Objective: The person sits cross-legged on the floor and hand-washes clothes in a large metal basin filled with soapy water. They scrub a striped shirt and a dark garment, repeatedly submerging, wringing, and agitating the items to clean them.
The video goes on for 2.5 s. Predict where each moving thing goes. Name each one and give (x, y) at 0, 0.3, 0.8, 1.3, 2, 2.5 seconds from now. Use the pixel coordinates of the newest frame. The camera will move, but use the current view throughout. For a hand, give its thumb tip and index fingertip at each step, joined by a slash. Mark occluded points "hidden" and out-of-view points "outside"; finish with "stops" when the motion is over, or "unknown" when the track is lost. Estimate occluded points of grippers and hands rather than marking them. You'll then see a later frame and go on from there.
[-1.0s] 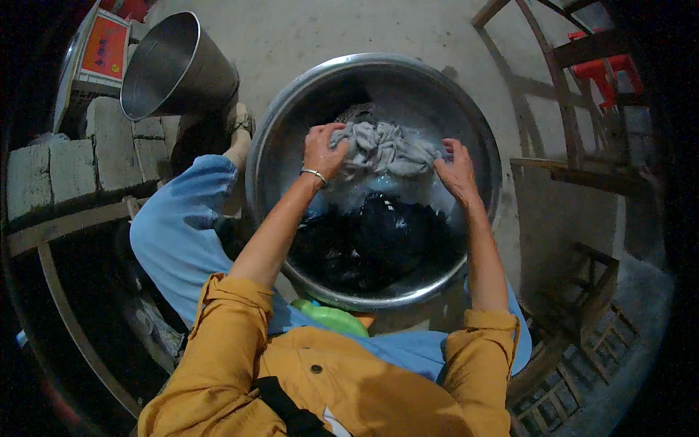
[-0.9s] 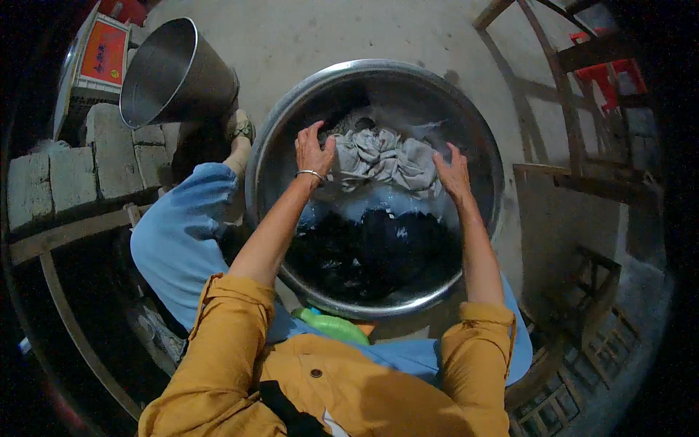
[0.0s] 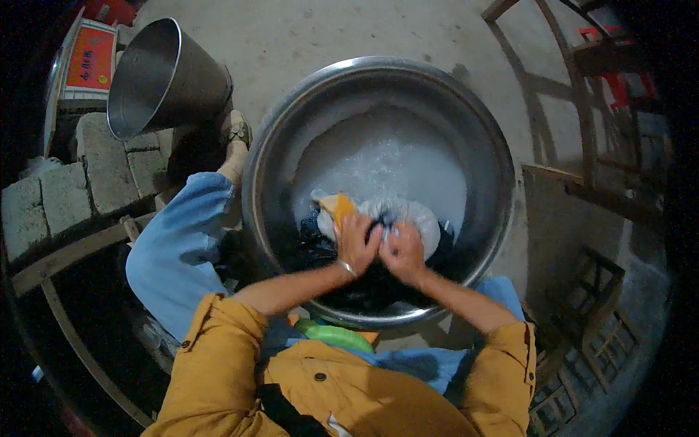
light grey striped shirt: (379, 224) (376, 218) (381, 188) (369, 233) (386, 201) (370, 227)
left hand: (379, 231)/(371, 222) (367, 220)/(364, 213) (374, 147)/(357, 136) (367, 249)/(364, 248) (378, 170)/(371, 153) (356, 244)/(354, 234)
right hand: (383, 245)/(389, 241) (376, 225)/(382, 228) (405, 158)/(418, 155) (371, 254)/(376, 253) (403, 167)/(410, 170) (365, 242)/(368, 240)

